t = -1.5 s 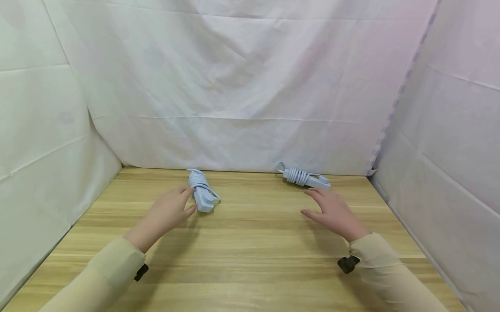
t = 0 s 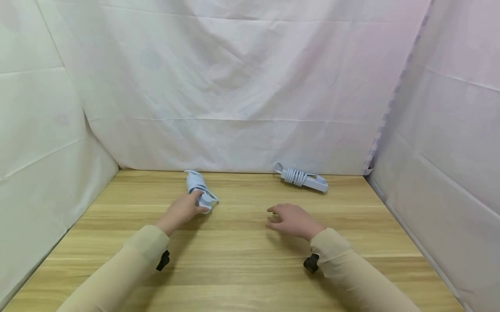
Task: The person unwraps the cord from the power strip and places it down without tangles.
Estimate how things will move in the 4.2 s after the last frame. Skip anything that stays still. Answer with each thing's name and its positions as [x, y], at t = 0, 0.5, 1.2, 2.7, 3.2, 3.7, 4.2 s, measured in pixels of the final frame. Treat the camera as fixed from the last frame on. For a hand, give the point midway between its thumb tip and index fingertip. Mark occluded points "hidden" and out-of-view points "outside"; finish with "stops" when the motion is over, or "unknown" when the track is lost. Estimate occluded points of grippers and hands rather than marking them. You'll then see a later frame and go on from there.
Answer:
pale blue power strip with cord: [199, 191] [199, 190] [204, 191] [244, 206] stops
left hand: [204, 202] [199, 199] [191, 197] [227, 204] [232, 208] [236, 220] [239, 219]
right hand: [268, 220] [259, 219] [248, 221] [230, 213] [234, 217] stops

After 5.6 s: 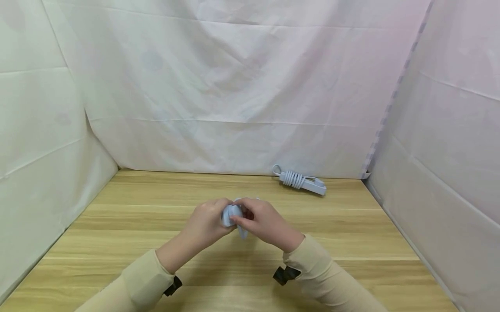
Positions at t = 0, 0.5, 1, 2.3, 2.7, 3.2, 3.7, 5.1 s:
pale blue power strip with cord: [237, 210] [240, 206] [239, 200] [239, 199] [237, 201] [238, 201] [237, 201] [232, 201]
left hand: [235, 217] [235, 213] [234, 208] [235, 206] [234, 209] [235, 210] [234, 209] [225, 210]

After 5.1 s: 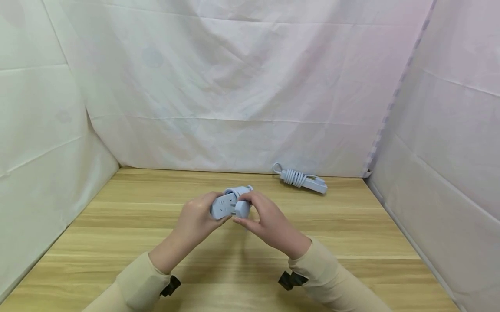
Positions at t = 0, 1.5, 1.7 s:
right hand: [236, 213] [270, 208] [270, 206]

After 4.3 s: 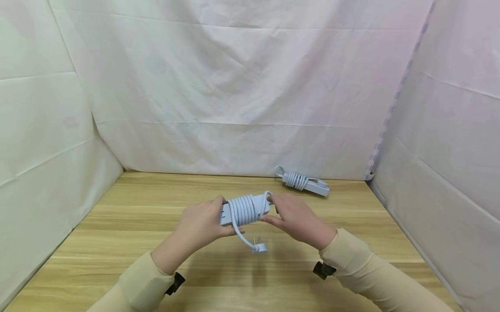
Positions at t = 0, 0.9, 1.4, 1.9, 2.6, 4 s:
pale blue power strip with cord: [238, 211] [235, 209] [233, 206] [232, 207] [231, 215] [225, 211]
left hand: [232, 222] [230, 223] [228, 220] [227, 221] [226, 230] [218, 225]
right hand: [264, 213] [263, 208] [247, 235] [246, 236] [252, 225] [273, 222]

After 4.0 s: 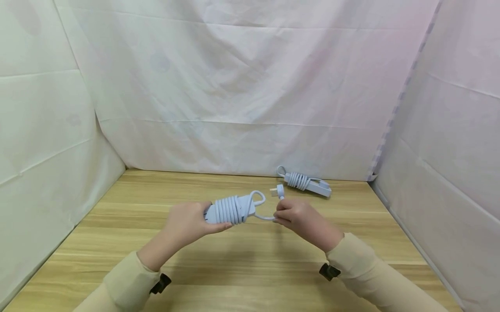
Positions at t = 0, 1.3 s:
pale blue power strip with cord: [227, 211] [214, 206]
left hand: [220, 225] [207, 220]

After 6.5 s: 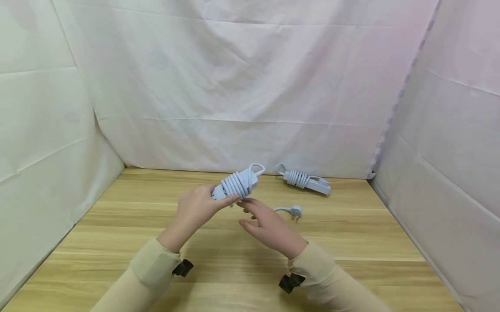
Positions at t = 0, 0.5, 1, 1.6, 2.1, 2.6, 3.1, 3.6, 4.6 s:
pale blue power strip with cord: [234, 185] [237, 186] [237, 186] [234, 192] [234, 201] [235, 208] [231, 210] [228, 211] [219, 204]
left hand: [229, 199] [231, 200] [231, 201] [227, 204] [224, 212] [225, 220] [221, 222] [218, 222] [209, 217]
right hand: [237, 213] [231, 209] [230, 214] [241, 216] [251, 211] [257, 208] [266, 202] [272, 205] [287, 217]

